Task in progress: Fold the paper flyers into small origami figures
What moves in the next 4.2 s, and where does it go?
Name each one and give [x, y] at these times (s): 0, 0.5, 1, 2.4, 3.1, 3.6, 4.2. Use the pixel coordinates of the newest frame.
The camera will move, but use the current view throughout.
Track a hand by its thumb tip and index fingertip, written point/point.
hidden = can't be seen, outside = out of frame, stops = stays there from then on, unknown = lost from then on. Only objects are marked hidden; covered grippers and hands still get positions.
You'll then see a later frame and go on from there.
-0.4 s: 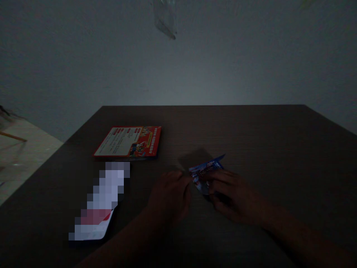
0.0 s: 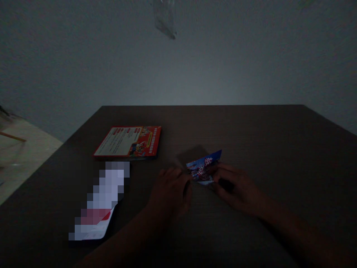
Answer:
folded blue paper flyer: [204, 168] [202, 166] [205, 168] [207, 164] [209, 164] [209, 162] [209, 161]
left hand: [189, 185]/[193, 182] [190, 183]/[192, 181] [192, 186]/[194, 182] [218, 209]/[212, 181] [216, 207]/[209, 177] stops
right hand: [217, 187]/[217, 188] [216, 181]/[216, 183] [215, 179]/[217, 182] [215, 173]/[213, 176] [215, 169]/[213, 174] stops

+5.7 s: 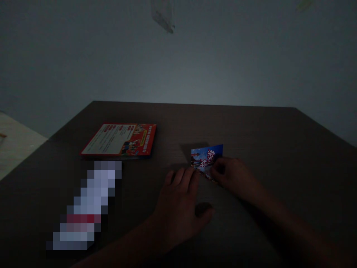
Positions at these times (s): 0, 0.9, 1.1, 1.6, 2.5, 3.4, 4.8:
left hand: [213, 208]/[201, 174] [211, 203]/[200, 172] [210, 204]/[200, 172] [210, 202]/[200, 171] [207, 199]/[198, 171] [212, 198]/[204, 172] [210, 198]/[203, 170]

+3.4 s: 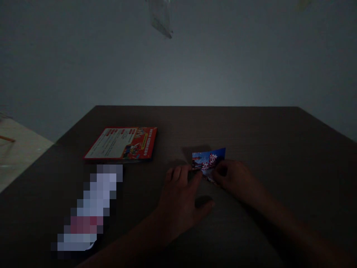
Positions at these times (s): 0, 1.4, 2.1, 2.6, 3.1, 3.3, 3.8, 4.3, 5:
left hand: [212, 202]/[205, 176] [210, 202]/[203, 174] [212, 200]/[203, 176] [211, 202]/[203, 177] [208, 202]/[197, 179] [208, 204]/[199, 179] [208, 205]/[203, 179] stops
right hand: [215, 172]/[215, 177] [216, 178]/[212, 178] stops

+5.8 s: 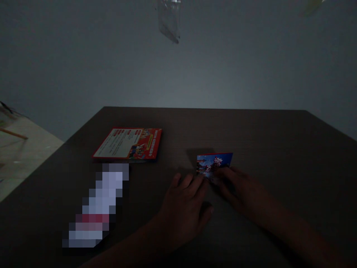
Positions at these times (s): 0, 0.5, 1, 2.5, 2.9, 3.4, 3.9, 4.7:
folded blue paper flyer: [213, 165] [212, 165] [213, 165] [213, 167] [212, 168] [211, 166] [215, 175] [216, 199]
left hand: [214, 207]/[212, 182] [215, 208]/[214, 184] [215, 207]/[215, 187] [215, 210]/[218, 194] [220, 218]/[227, 200] [199, 181]/[192, 169] [196, 177]/[194, 180] [197, 190]/[199, 190]
right hand: [219, 182]/[214, 180] [219, 182]/[215, 180] [219, 181]/[215, 180] [226, 183]/[215, 179] [230, 186]/[214, 179] [229, 187]/[214, 180] [232, 174]/[233, 168] [227, 194]/[215, 189]

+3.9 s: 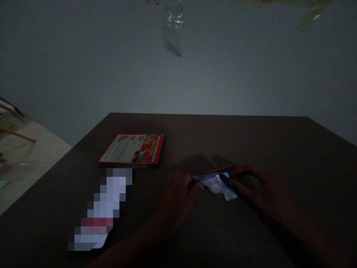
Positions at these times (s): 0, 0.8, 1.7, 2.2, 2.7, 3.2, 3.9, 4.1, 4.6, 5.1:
folded blue paper flyer: [215, 182] [216, 206] [210, 186] stops
left hand: [197, 184]/[195, 186] [198, 197]/[200, 197] [196, 195]/[194, 200] [197, 195]/[193, 197] stops
right hand: [232, 182]/[233, 176] [227, 201]/[215, 196] [220, 198]/[214, 198] [219, 194]/[214, 182] [217, 192]/[219, 193] [216, 190]/[223, 196] [216, 189]/[225, 196] [211, 191]/[224, 195] [206, 194]/[220, 188] [211, 193]/[225, 196]

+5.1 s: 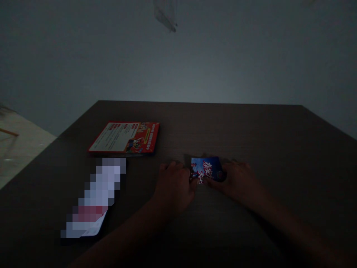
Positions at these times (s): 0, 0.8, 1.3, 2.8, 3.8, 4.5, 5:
folded blue paper flyer: [205, 170] [203, 171] [202, 171] [208, 169] [210, 184] [210, 182] [211, 178]
left hand: [196, 180]/[189, 182] [192, 181]/[185, 184] [191, 182]/[184, 185] [188, 180]/[189, 178] [196, 180]/[197, 184] [194, 188]/[197, 190] [193, 185]/[196, 189]
right hand: [207, 178]/[222, 181] [212, 178]/[226, 184] [218, 177]/[226, 183] [225, 172]/[228, 156] [218, 201]/[206, 192] [213, 206]/[201, 187] [214, 199]/[201, 187]

